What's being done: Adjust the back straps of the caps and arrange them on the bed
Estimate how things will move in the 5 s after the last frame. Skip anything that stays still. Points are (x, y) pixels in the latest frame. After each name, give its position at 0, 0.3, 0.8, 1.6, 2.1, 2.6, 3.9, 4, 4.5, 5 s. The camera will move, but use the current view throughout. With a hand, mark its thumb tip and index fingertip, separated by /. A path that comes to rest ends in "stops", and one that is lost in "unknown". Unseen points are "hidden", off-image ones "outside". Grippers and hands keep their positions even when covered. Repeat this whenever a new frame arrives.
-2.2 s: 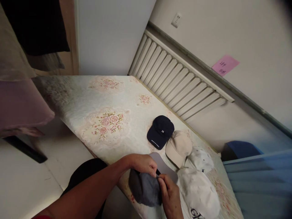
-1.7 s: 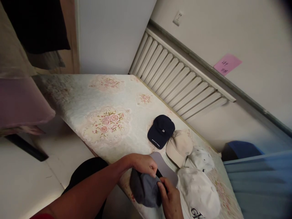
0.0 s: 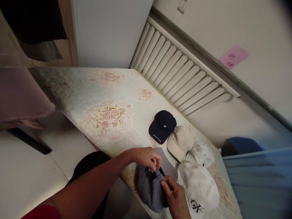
gray baseball cap: (154, 182) (155, 182) (158, 185) (159, 188) (157, 190) (161, 193) stops
left hand: (153, 172)/(157, 170) (156, 167)/(159, 167) (156, 167)/(159, 167) (157, 172)/(161, 170) (158, 172)/(163, 172) (158, 175)/(160, 173) (155, 177)/(157, 176) stops
right hand: (161, 180)/(160, 187) (164, 179)/(163, 187) (176, 191)/(175, 199) (173, 192)/(170, 197) (162, 178)/(160, 181) (172, 187)/(171, 196) (168, 188)/(167, 198) (167, 188)/(166, 198) (166, 189)/(164, 197) (167, 188)/(166, 199)

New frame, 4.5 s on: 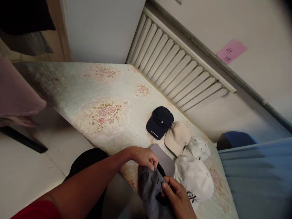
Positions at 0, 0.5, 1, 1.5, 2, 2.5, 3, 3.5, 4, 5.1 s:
gray baseball cap: (157, 184) (157, 184) (156, 184) (154, 183) (154, 184) (157, 190) (162, 198) (164, 198) (166, 205) (167, 212)
left hand: (152, 171)/(154, 171) (152, 171)/(154, 171) (153, 174)/(154, 173) (155, 179)/(155, 177) (155, 181)/(155, 180) (156, 193)/(158, 195) (155, 198)/(155, 201) outside/(157, 213) outside/(157, 217) outside
right hand: (162, 182)/(161, 190) (163, 182)/(163, 192) (161, 180)/(161, 190) (157, 178)/(157, 187) (158, 180)/(158, 190) (162, 192)/(159, 198) (183, 206)/(180, 197) outside/(186, 213) outside (183, 218)/(178, 214)

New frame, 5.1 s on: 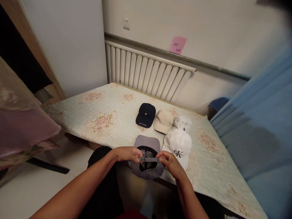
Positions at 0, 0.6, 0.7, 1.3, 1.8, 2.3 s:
gray baseball cap: (147, 158) (151, 159) (153, 159) (158, 145) stops
left hand: (140, 164)/(142, 163) (153, 157)/(154, 159) (157, 150)/(158, 152) (157, 126)/(157, 123) (154, 127)/(154, 123) (151, 131)/(154, 124)
right hand: (159, 159)/(157, 159) (164, 149)/(164, 147) (169, 146)/(170, 145) (160, 161)/(159, 159) (156, 164)/(148, 163) (166, 165)/(162, 158)

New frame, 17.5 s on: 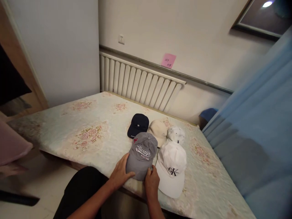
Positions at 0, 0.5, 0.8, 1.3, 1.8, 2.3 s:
right hand: (151, 168)/(151, 165) (150, 171)/(151, 166) (150, 173)/(150, 167) (150, 176)/(150, 170) (150, 178)/(149, 171) (149, 180)/(149, 172)

